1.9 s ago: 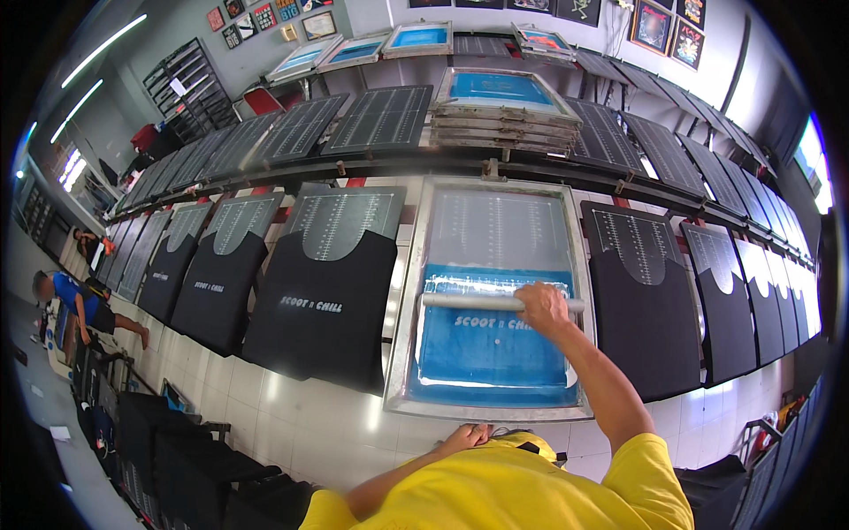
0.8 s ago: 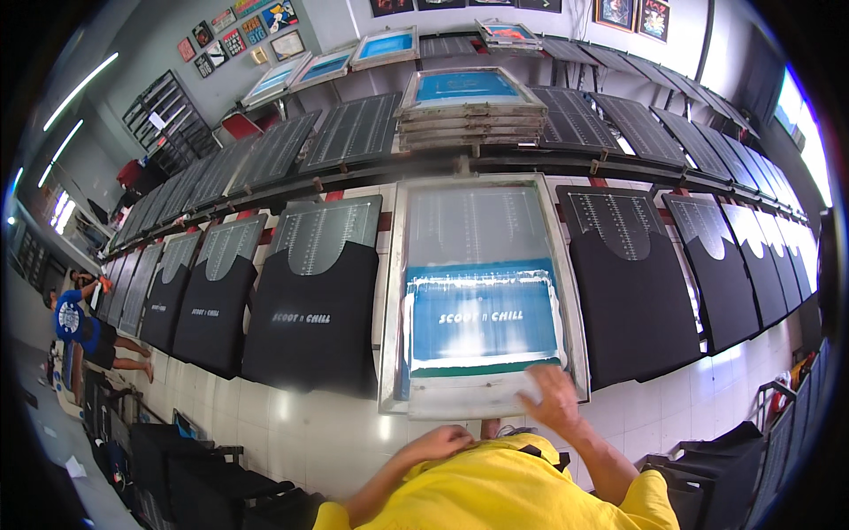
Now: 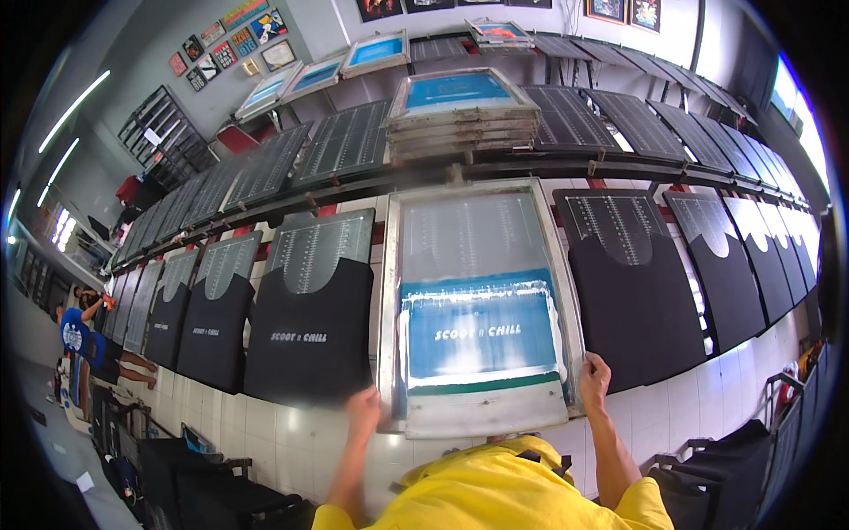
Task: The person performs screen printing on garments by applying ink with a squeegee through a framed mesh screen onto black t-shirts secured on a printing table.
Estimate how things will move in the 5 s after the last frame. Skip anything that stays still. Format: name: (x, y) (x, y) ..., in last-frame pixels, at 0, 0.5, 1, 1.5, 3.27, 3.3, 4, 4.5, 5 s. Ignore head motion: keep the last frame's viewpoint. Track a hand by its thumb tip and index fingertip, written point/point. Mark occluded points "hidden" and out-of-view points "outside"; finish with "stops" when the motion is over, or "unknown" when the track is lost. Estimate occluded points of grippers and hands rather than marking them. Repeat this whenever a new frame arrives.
metal squeegee with green blade: (486, 408) (485, 410) (486, 393) (485, 370) (483, 378) (483, 386) (492, 405) (486, 403) (478, 412)
left hand: (378, 393)/(375, 386) (413, 430)/(409, 405) (415, 410)/(424, 392) (416, 379)/(425, 363) (408, 390)/(420, 373) (408, 397)/(420, 380) (425, 419)/(408, 390) (383, 386)/(385, 389) (374, 390)/(372, 391)
right hand: (589, 360)/(587, 354) (556, 415)/(557, 384) (557, 398)/(554, 384) (556, 367)/(549, 358) (555, 381)/(551, 371) (555, 387)/(550, 376) (558, 396)/(563, 379) (591, 363)/(590, 356) (584, 365)/(581, 363)

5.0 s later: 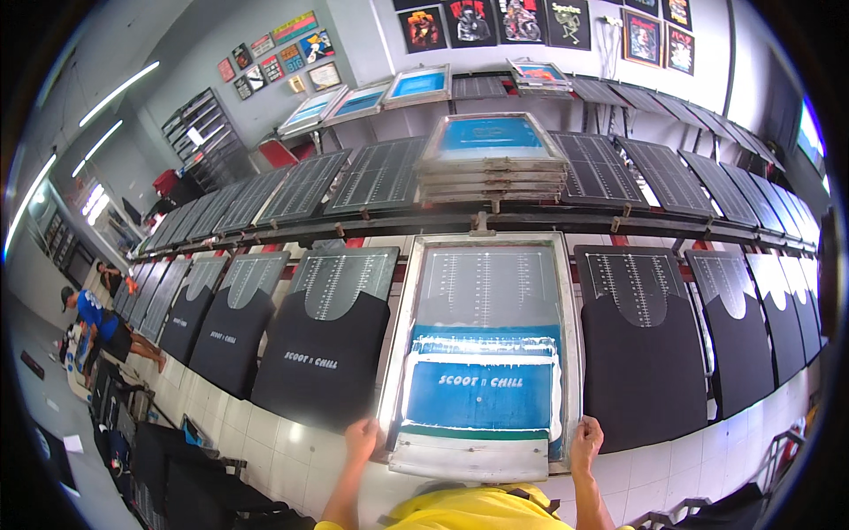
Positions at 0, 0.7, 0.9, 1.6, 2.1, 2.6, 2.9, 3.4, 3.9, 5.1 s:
metal-framed printing screen with blue stencil: (483, 346) (484, 349) (486, 350) (594, 361) (638, 348) (636, 342) (640, 343) (639, 344) (639, 344) (649, 348)
metal squeegee with green blade: (471, 456) (465, 455) (464, 452) (581, 473) (630, 447) (631, 441) (632, 443) (630, 449) (632, 443) (634, 441)
left hand: (374, 420)/(372, 421) (365, 410)/(366, 417) (361, 404)/(365, 410) (473, 450)/(475, 454) (538, 428)/(534, 430) (540, 423)/(536, 427) (545, 426)/(539, 436) (546, 430)/(538, 439) (553, 423)/(542, 432) (593, 489)/(591, 495)
right hand: (582, 422)/(580, 420) (571, 418)/(574, 412) (574, 418)/(575, 413) (669, 423)/(669, 415) (701, 400)/(699, 394) (701, 393)/(699, 386) (701, 395)/(699, 389) (698, 400)/(696, 393) (706, 388)/(706, 379) (660, 461)/(659, 435)

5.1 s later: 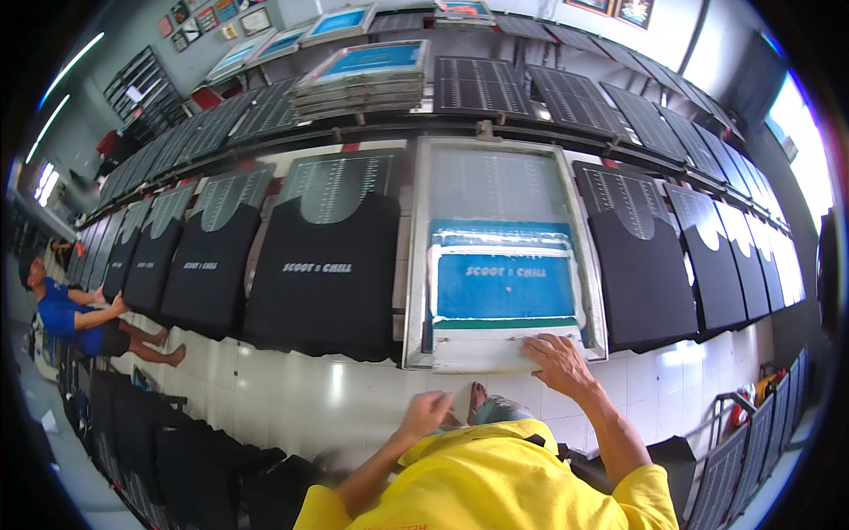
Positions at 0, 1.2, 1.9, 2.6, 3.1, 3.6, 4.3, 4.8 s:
metal squeegee with green blade: (504, 351) (495, 254) (513, 249) (509, 334) (511, 334) (506, 355) stops
left hand: (448, 396)/(450, 404) (504, 372)/(501, 395) (506, 372)/(500, 395) (506, 374)/(498, 395) (504, 373)/(500, 395) (508, 382)/(505, 392) (393, 332)/(389, 333) (394, 331)/(389, 336)
right hand: (533, 378)/(527, 346) (519, 261)/(515, 248) (534, 257)/(531, 244) (533, 351)/(532, 330) (536, 346)/(536, 329) (522, 381)/(526, 352) (595, 318)/(591, 314) (594, 320)/(592, 314)

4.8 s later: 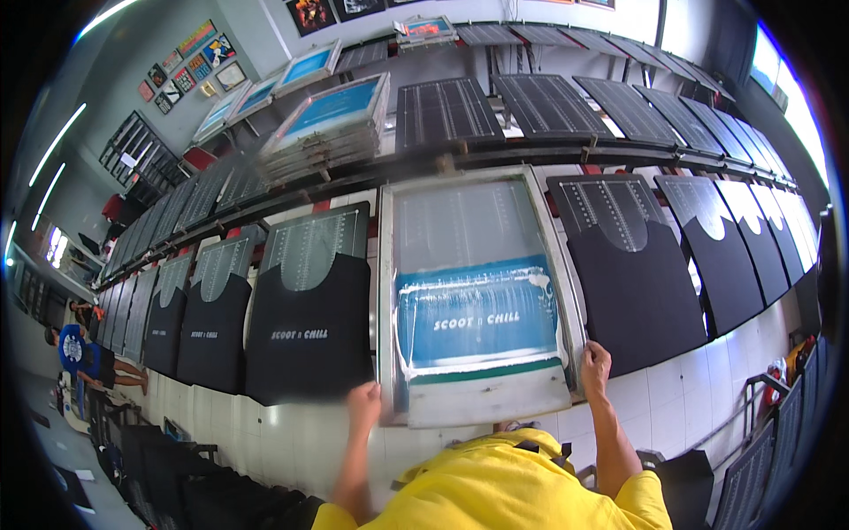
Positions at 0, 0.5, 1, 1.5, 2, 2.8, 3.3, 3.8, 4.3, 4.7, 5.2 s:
metal squeegee with green blade: (488, 399) (487, 400) (484, 363) (488, 386) (487, 389) (479, 308) (485, 383) (477, 309) (483, 401) (476, 351) (474, 316)
left hand: (378, 384)/(376, 389) (418, 432)/(419, 405) (410, 380)/(421, 365) (415, 403)/(423, 385) (412, 407)/(422, 383) (408, 325)/(417, 313) (413, 394)/(422, 377) (409, 321)/(418, 309) (409, 415)/(419, 398) (407, 362)/(416, 349) (400, 332)/(412, 316)
right hand: (588, 349)/(586, 342) (562, 410)/(553, 381) (555, 367)/(556, 355) (560, 381)/(555, 370) (560, 390)/(554, 376) (544, 312)/(542, 303) (558, 377)/(552, 367) (542, 307)/(541, 298) (559, 396)/(551, 385) (550, 348)/(545, 339) (542, 318)/(541, 308)

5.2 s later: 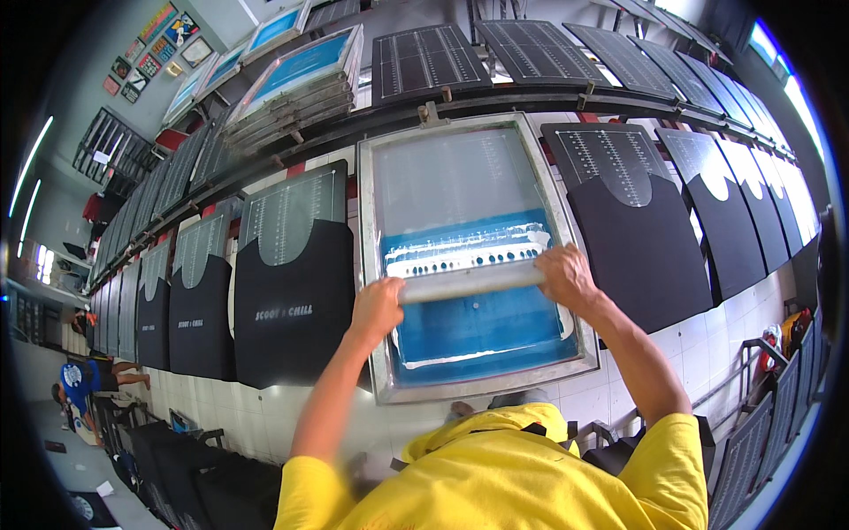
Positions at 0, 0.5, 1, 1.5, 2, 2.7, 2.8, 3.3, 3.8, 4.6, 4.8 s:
metal squeegee with green blade: (470, 281) (483, 354) (469, 268) (481, 351) (473, 276) (471, 269) (474, 254) (478, 231) (475, 241) (486, 330) (491, 350)
left hand: (389, 302)/(400, 283) (405, 368)/(414, 352) (393, 286)/(403, 273) (406, 367)/(414, 352) (396, 296)/(405, 281) (439, 332)/(425, 309) (472, 395)/(471, 394) (491, 389)/(496, 406) (490, 390)/(488, 409) stops
right hand: (544, 280)/(543, 269) (560, 348)/(555, 337) (539, 266)/(540, 256) (561, 346)/(556, 337) (545, 274)/(543, 267) (498, 272)/(492, 259) (499, 263)/(494, 246) (507, 241)/(502, 226) (498, 248)/(493, 231) (513, 336)/(509, 325) (519, 354)/(514, 345)

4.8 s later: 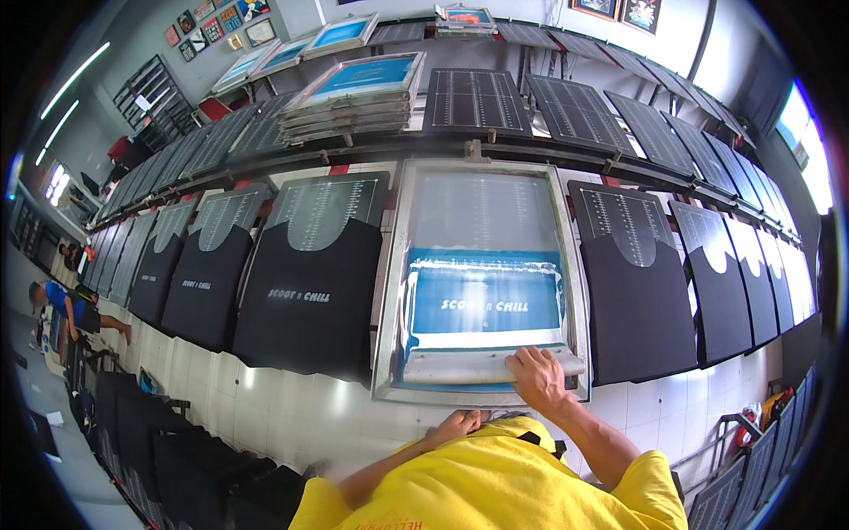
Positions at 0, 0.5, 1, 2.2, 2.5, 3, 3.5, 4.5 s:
metal squeegee with green blade: (491, 367) (489, 319) (492, 331) (490, 388) (483, 387) (475, 389) (485, 387) (486, 389)
left hand: (479, 409)/(472, 429) (479, 411)/(472, 429) (479, 411)/(475, 427) (406, 398)/(419, 399) (371, 358)/(368, 352) (363, 357)/(363, 358) (373, 365)/(368, 359) (403, 394)/(396, 369)
right hand: (515, 375)/(513, 365) (512, 327)/(510, 323) (516, 342)/(515, 329) (589, 358)/(593, 347) (582, 356)/(581, 349) (576, 356)/(576, 348) (582, 354)/(582, 343) (557, 388)/(568, 360)

